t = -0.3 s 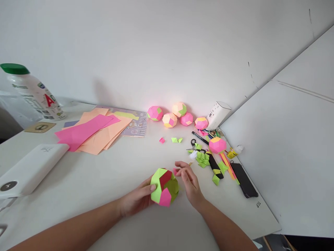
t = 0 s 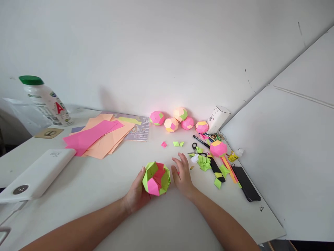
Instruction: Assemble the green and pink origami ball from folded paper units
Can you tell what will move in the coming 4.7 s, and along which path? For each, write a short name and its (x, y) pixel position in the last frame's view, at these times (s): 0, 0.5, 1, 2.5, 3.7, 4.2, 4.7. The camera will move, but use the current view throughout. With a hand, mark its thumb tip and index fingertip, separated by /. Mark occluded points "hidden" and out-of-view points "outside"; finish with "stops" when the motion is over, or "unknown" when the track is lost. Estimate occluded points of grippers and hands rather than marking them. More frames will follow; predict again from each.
green and pink origami ball: (156, 178) (160, 178) (165, 186) (164, 201) (165, 203) (166, 202) (166, 208)
glue bottle with yellow label: (194, 161) (194, 161) (194, 161) (194, 161) (187, 158) (201, 166) (190, 175)
green folded paper unit: (182, 144) (181, 147) hidden (174, 175) (173, 175) (170, 174) (171, 178)
left hand: (146, 165)/(163, 168) (152, 166)/(166, 168) (158, 177)/(168, 170) (158, 195)/(174, 179) (161, 201)/(175, 181) (162, 202)/(174, 180) (163, 217)/(175, 185)
right hand: (173, 166)/(171, 159) (169, 152)/(167, 152) (180, 174)/(174, 169) (178, 178)/(176, 180) (183, 165)/(186, 158) (201, 169)/(204, 163) (192, 175)/(194, 173)

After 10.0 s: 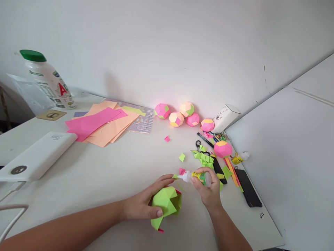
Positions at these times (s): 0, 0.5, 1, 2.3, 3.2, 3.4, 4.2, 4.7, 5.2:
green and pink origami ball: (166, 206) (166, 206) (165, 192) (165, 190) (163, 189) (162, 187) (165, 197) stops
glue bottle with yellow label: (196, 178) (196, 178) (205, 176) (201, 182) (206, 177) (206, 177) (185, 191) (183, 192) (182, 194)
green folded paper unit: (176, 176) (176, 176) (171, 170) (168, 168) hidden hidden hidden hidden hidden
right hand: (193, 177)/(196, 174) (191, 178)/(194, 174) (206, 173)/(206, 171) (206, 178)/(201, 176) (209, 173)/(208, 171) (208, 174)/(208, 172) (193, 187)/(185, 183) (191, 189)/(184, 184) (188, 193)/(183, 186)

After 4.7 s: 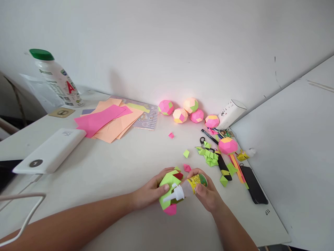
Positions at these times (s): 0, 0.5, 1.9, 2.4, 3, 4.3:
glue bottle with yellow label: (188, 187) (188, 189) (202, 183) (202, 184) (202, 184) (205, 181)
left hand: (171, 184)/(181, 171) (171, 184)/(181, 171) (170, 176)/(180, 175) stops
right hand: (196, 185)/(189, 180) (193, 188)/(188, 181) (201, 181)/(205, 177) (200, 185)/(203, 179) (201, 183)/(204, 179) (204, 179)/(207, 176)

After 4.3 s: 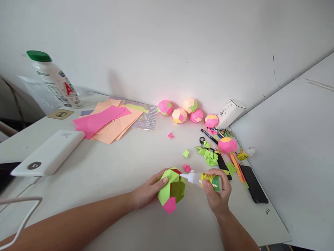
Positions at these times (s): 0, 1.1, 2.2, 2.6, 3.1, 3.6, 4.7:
glue bottle with yellow label: (205, 181) (204, 157) stops
green folded paper unit: hidden (180, 172) (183, 169) (184, 189) (184, 184) (186, 184) (182, 184)
left hand: (171, 177)/(181, 174) (169, 190)/(182, 176) (169, 181)/(182, 173) (165, 175)/(172, 169) (165, 173)/(172, 169) (167, 172)/(173, 168) (166, 179)/(170, 165)
right hand: (204, 179)/(207, 175) (199, 159)/(207, 166) (184, 170)/(185, 172) (187, 190)/(187, 190) (184, 186)/(186, 184) (189, 182)/(186, 177) (182, 183)/(185, 176)

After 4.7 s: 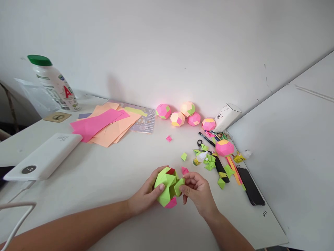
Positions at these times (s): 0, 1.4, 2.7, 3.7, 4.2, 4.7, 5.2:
left hand: (164, 182)/(168, 168) (165, 184)/(170, 170) (165, 182)/(172, 169) (167, 191)/(171, 169) (167, 193)/(171, 169) stops
right hand: (179, 185)/(183, 179) (179, 187)/(180, 180) (176, 190)/(179, 181) (173, 194)/(180, 183) stops

